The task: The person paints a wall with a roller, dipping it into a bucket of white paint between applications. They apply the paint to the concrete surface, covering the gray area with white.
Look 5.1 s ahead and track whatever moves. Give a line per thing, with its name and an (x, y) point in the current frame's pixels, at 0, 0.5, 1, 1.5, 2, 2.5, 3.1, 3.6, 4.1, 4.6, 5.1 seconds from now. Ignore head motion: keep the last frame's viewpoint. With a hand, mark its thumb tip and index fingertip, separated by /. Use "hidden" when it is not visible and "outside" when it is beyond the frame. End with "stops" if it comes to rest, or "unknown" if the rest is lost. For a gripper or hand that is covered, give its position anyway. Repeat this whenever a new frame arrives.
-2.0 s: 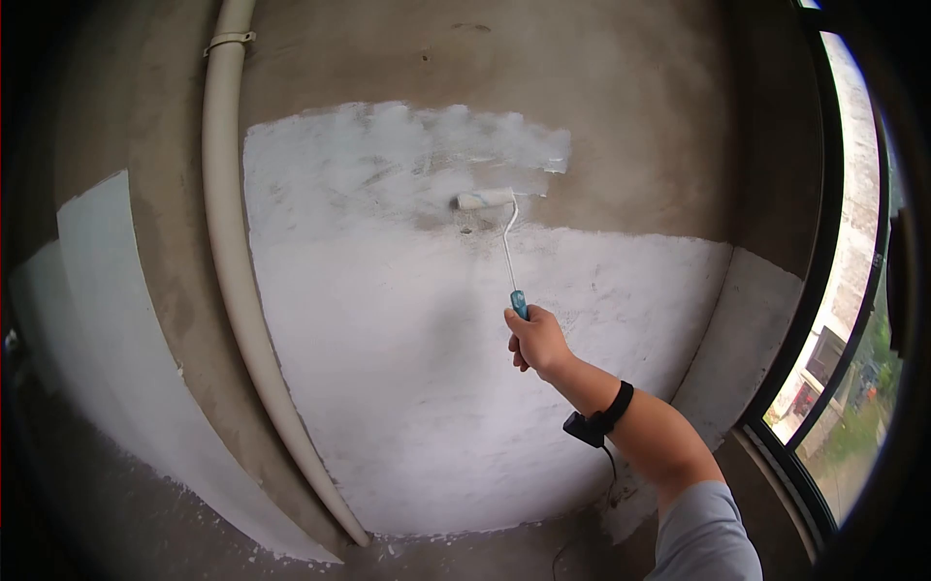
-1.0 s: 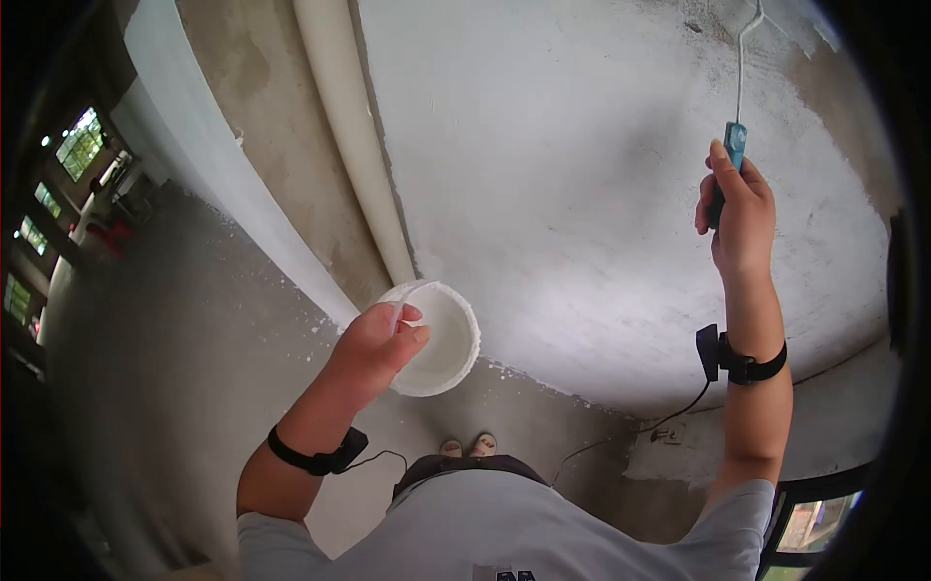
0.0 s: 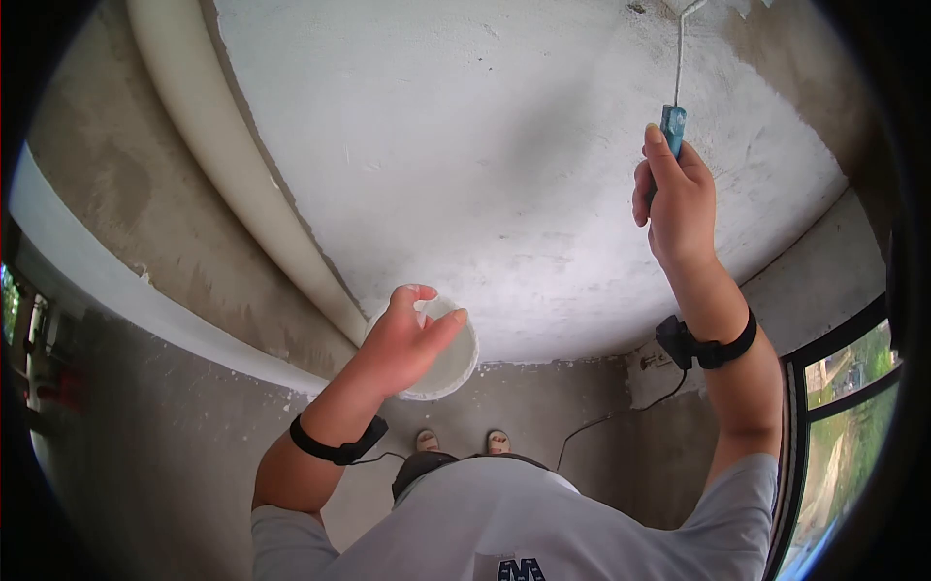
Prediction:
paint roller with blue handle: (678, 76) (668, 107) (674, 126) (671, 134) (671, 124) (662, 159) (652, 139) (686, 9) (603, 225) (511, 379) (501, 400)
white paint bucket: (433, 352) (461, 341) (484, 303) (503, 318) (522, 342) (480, 351) (448, 358) (427, 375) (408, 378) (445, 377) (480, 384)
left hand: (461, 314)/(425, 300) (492, 393)/(476, 328) (561, 373)/(487, 326) (455, 332)/(414, 336) (506, 571)/(418, 381) unknown
right hand: (652, 126)/(646, 154) (648, 135)/(643, 166) (659, 158)/(653, 180) (648, 164)/(642, 193) (649, 175)/(644, 210) (640, 187)/(636, 213) (634, 215)/(627, 241) (667, 95)/(664, 138) (590, 302)/(594, 322) (564, 421)/(571, 418) (539, 425)/(548, 430)

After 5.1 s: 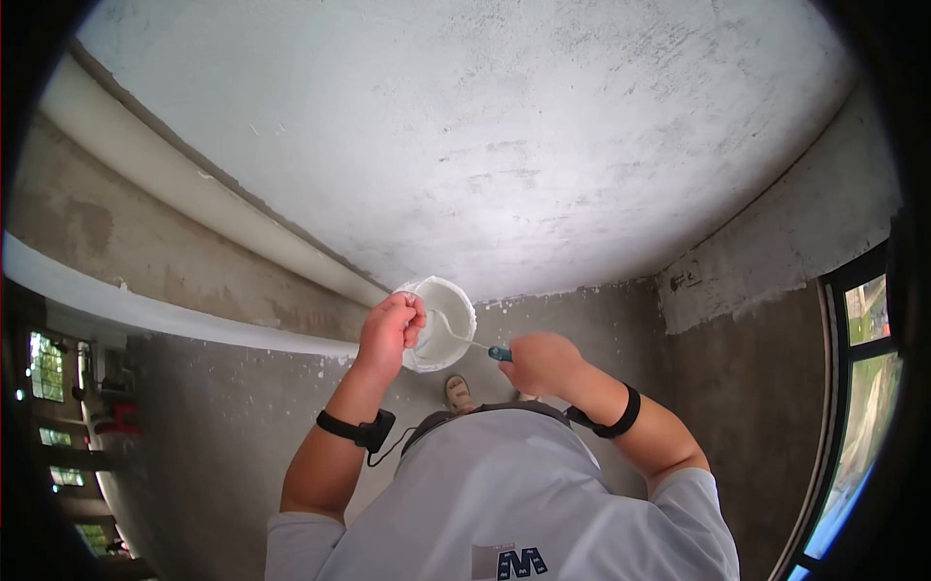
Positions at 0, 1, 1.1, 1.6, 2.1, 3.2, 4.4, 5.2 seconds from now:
paint roller with blue handle: (465, 340) (463, 338) (470, 339) (514, 366) (457, 343) (509, 331) (471, 300) (451, 336)
white paint bucket: (429, 324) (417, 332) (407, 328) (361, 292) (355, 295) (377, 292) (376, 311) (412, 325)
left hand: (412, 311)/(418, 313) (423, 319)/(424, 326) (427, 337)/(419, 329) (381, 332)/(373, 346) (373, 349)/(364, 373) (451, 332)/(423, 294) (338, 251)/(366, 276) (369, 278)/(393, 306)
right hand: (511, 367)/(527, 372) (510, 368)/(524, 372) (509, 370)/(530, 373) (534, 392)/(545, 379) (531, 396)/(543, 384) (548, 371)/(561, 363) (539, 369)/(552, 357) (493, 380)/(512, 384)

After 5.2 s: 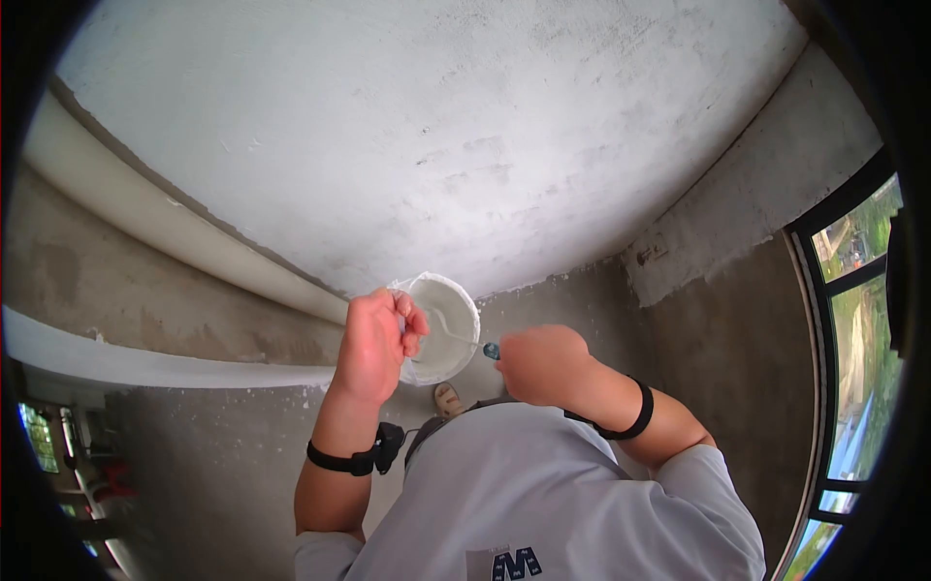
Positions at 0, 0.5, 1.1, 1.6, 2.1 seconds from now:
paint roller with blue handle: (460, 337) (478, 312) (473, 289) (471, 307) (473, 320)
white paint bucket: (429, 330) (414, 325) (414, 332) (402, 335) (404, 350)
left hand: (379, 288)/(405, 315) (363, 281)/(386, 303) (355, 281)/(379, 304) (350, 287)/(372, 310) (367, 303)/(371, 320)
right hand: (510, 373)/(529, 373) (544, 357)/(552, 345) (549, 344)/(556, 328) (540, 356)/(547, 340) (542, 364)/(549, 347)

